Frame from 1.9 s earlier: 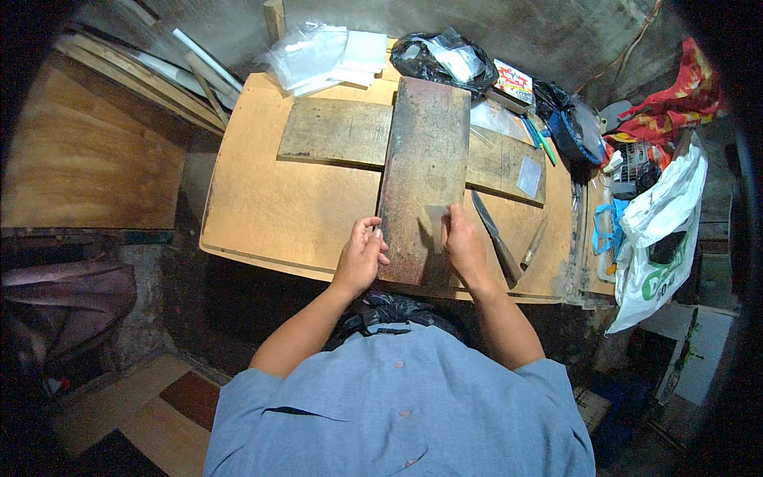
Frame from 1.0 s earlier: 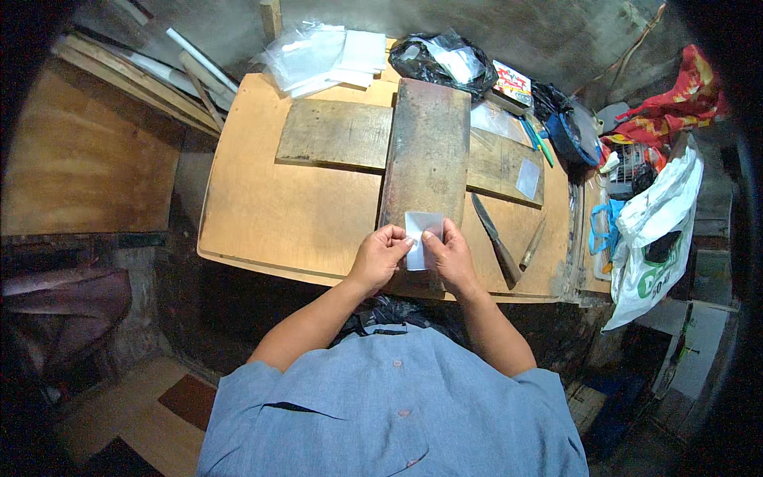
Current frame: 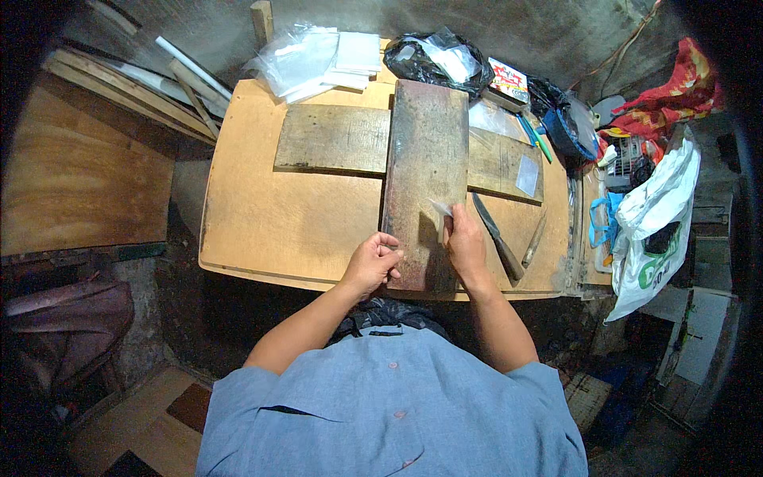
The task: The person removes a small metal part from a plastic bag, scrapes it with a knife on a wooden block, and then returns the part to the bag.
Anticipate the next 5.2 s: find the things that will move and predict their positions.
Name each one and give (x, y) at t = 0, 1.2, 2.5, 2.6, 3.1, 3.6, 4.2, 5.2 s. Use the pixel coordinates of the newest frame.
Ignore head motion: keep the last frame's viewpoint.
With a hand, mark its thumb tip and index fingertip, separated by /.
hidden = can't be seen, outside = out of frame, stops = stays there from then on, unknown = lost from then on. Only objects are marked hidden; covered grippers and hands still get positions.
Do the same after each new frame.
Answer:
small translucent plastic sleeves: (442, 211) (426, 246) (409, 259) (412, 263) (412, 289) (420, 277) (427, 297) (427, 258)
left hand: (403, 253)/(398, 245) (414, 239)/(413, 243) (418, 246)/(441, 232) (424, 257)/(445, 240) (420, 277)/(441, 249) (428, 274)/(450, 259) (435, 294)/(456, 281) (419, 246)/(424, 250)
right hand: (449, 223)/(451, 215) (438, 241)/(431, 238) (435, 294)/(456, 258) (438, 303)/(465, 252) (421, 294)/(405, 241) (431, 303)/(447, 223) (439, 299)/(427, 243) (443, 251)/(436, 250)

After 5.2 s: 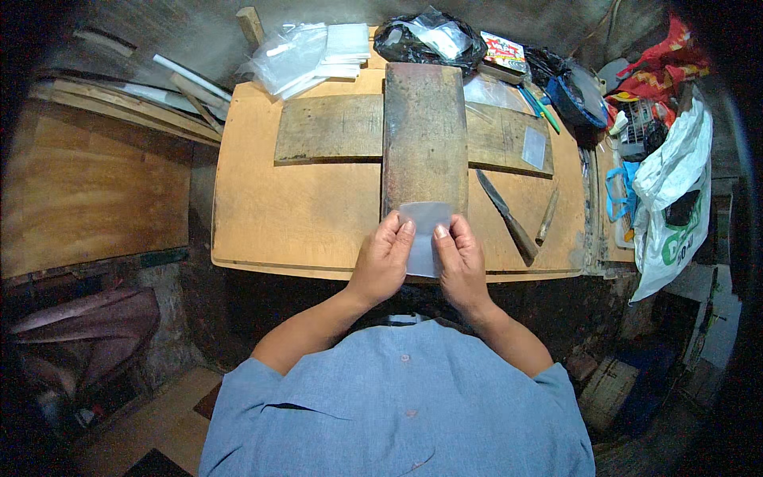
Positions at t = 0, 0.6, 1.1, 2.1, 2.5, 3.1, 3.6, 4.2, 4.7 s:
left hand: (414, 225)/(421, 229) (414, 229)/(410, 234) (424, 231)/(442, 221) (422, 228)/(442, 219) (417, 222)/(442, 220) (423, 247)/(438, 233) (422, 238)/(441, 239) (411, 236)/(425, 241) (400, 229)/(411, 244)
right hand: (439, 228)/(432, 228) (442, 229)/(435, 231) (427, 237)/(418, 224) (424, 242)/(421, 225) (429, 256)/(445, 228) (410, 263)/(415, 204) (436, 232)/(439, 222) (446, 234)/(438, 233) (441, 231)/(429, 230)

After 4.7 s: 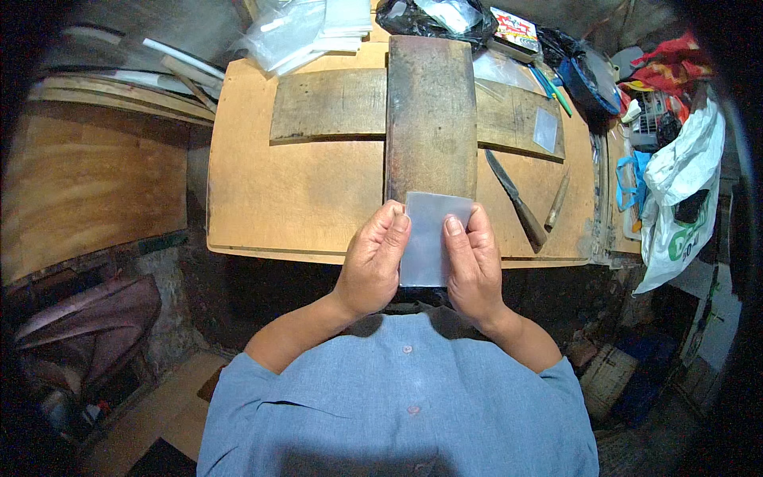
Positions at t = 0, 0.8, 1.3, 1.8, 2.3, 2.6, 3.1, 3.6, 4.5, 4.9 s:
small translucent plastic sleeves: (430, 237) (420, 244) (414, 240) (414, 240) (434, 222) (429, 226) (433, 233) (427, 232) (427, 221) (428, 218)
left hand: (407, 216)/(419, 233) (400, 221)/(403, 223) (393, 214)/(401, 223) (403, 218)/(397, 214) (408, 225)/(405, 216) (414, 232)/(416, 223) (415, 220)/(417, 225) (411, 215)/(407, 230) (414, 203)/(412, 216) (415, 200)/(414, 211)
right hand: (452, 219)/(439, 218) (435, 222)/(428, 224) (432, 220)/(423, 223) (411, 249)/(412, 230) (454, 225)/(462, 217) (449, 232)/(454, 217) (443, 223)/(437, 223) (443, 219)/(436, 220) (439, 201)/(436, 204) (445, 193)/(443, 197)

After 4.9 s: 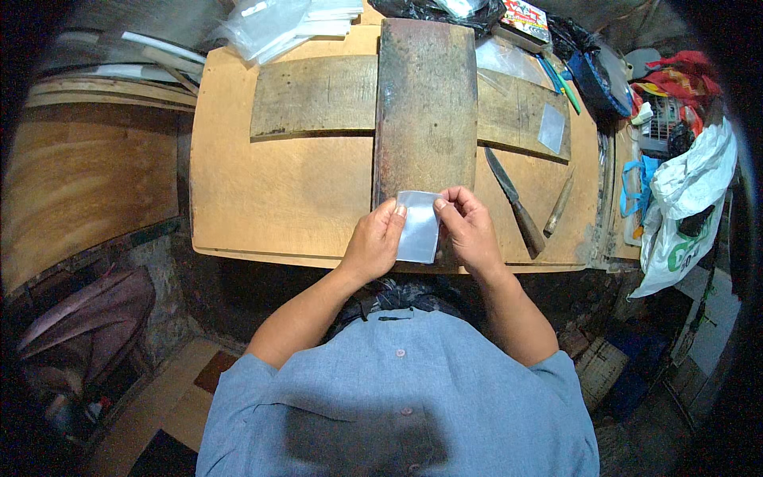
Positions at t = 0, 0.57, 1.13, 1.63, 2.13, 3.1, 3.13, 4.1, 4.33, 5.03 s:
small translucent plastic sleeves: (418, 227) (419, 220) (419, 233) (416, 242) (419, 229) (422, 196) stops
small pointed knife with wooden handle: (559, 205) (559, 205) (559, 205) (559, 205) (559, 205) (559, 205) (559, 205) (559, 205) (559, 205) (578, 199)
left hand: (405, 208)/(404, 217) (405, 206)/(404, 216) (404, 216)/(404, 224) (403, 221)/(401, 228) (404, 211)/(402, 221) (424, 232)/(419, 201) (427, 237)/(424, 204) (438, 258)/(436, 212) stops
right hand: (439, 200)/(436, 203) (431, 211)/(422, 205) (428, 226)/(433, 202) (422, 278)/(411, 206) (443, 203)/(439, 203) (443, 174)/(445, 178) (443, 174)/(445, 177) (529, 192)/(536, 183) (527, 196)/(536, 185) (569, 203)/(577, 188)

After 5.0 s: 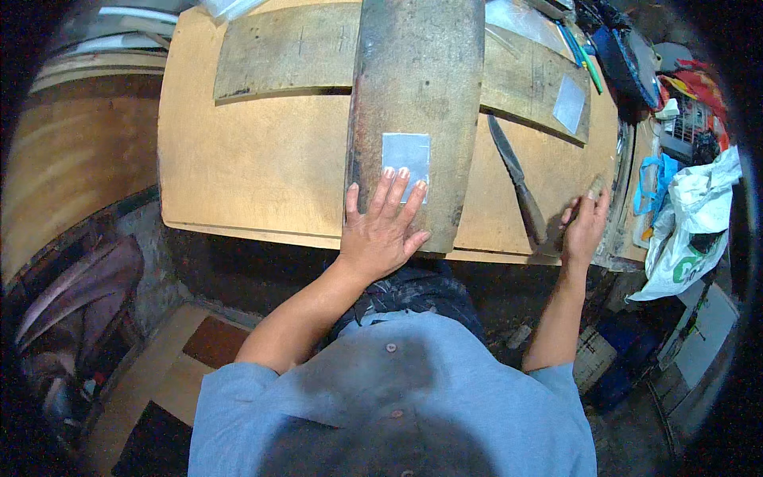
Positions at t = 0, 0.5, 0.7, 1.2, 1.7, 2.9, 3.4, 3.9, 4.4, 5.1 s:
small translucent plastic sleeves: (405, 163) (408, 161) (408, 162) (408, 163) (408, 162) (411, 159) (411, 158) (409, 163) (406, 172) (462, 307)
small pointed knife with wooden handle: (594, 191) (410, 169) (410, 168) (410, 168) (409, 167) (407, 164) (466, 200) (464, 212) (425, 211) (471, 431)
left hand: (422, 238)/(422, 187) (416, 230)/(411, 198) (417, 231)/(413, 195) (417, 232)/(414, 196) (419, 232)/(413, 197) (432, 235)/(426, 189) (432, 233)/(429, 185) (414, 221)/(408, 171) (405, 170)/(387, 133) (445, 307)/(457, 283)
right hand: (583, 192)/(592, 177) (419, 201)/(421, 166) (417, 200)/(419, 162) (418, 201)/(419, 162) (419, 200)/(421, 161) (439, 184)/(432, 164) (440, 163)/(429, 153) (432, 162)/(427, 147) (425, 200)/(421, 167) (453, 324)/(462, 309)

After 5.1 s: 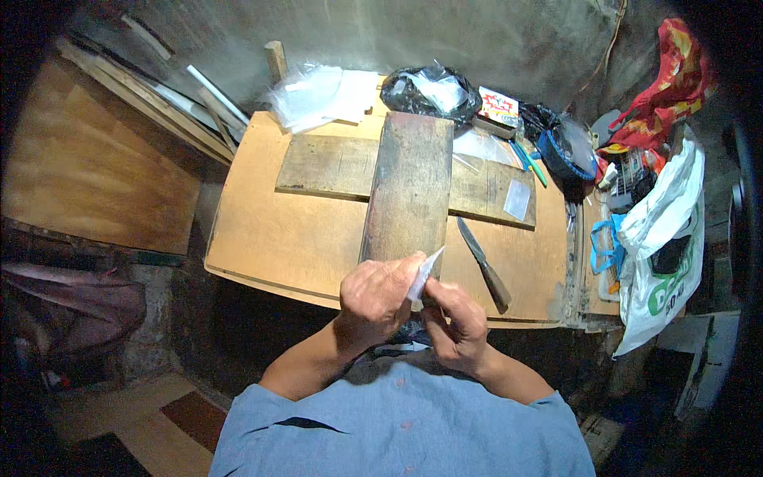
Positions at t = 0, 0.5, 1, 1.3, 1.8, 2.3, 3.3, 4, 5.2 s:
small translucent plastic sleeves: (423, 274) (439, 289) (427, 271) (398, 268) (488, 234) (508, 200) stops
small pointed knife with wooden handle: (429, 304) (442, 313) (433, 301) (468, 277) (501, 278) (525, 272) hidden hidden hidden
clear plastic sheet: hidden hidden hidden hidden hidden hidden hidden (470, 147) (469, 196)
left hand: (415, 280)/(418, 255) (426, 294)/(429, 265) (396, 271)/(402, 247) (387, 252)/(392, 249) (415, 283)/(413, 265) (356, 276)/(350, 263) (333, 249)/(317, 232) (333, 251)/(319, 232) unknown
right hand: (425, 315)/(425, 282) (443, 326)/(439, 297) (433, 318)/(429, 286) (444, 294)/(449, 268) (499, 230)/(500, 233) (531, 232)/(540, 228) (500, 173)/(512, 166) (464, 152)/(491, 144) (481, 202)/(485, 180)

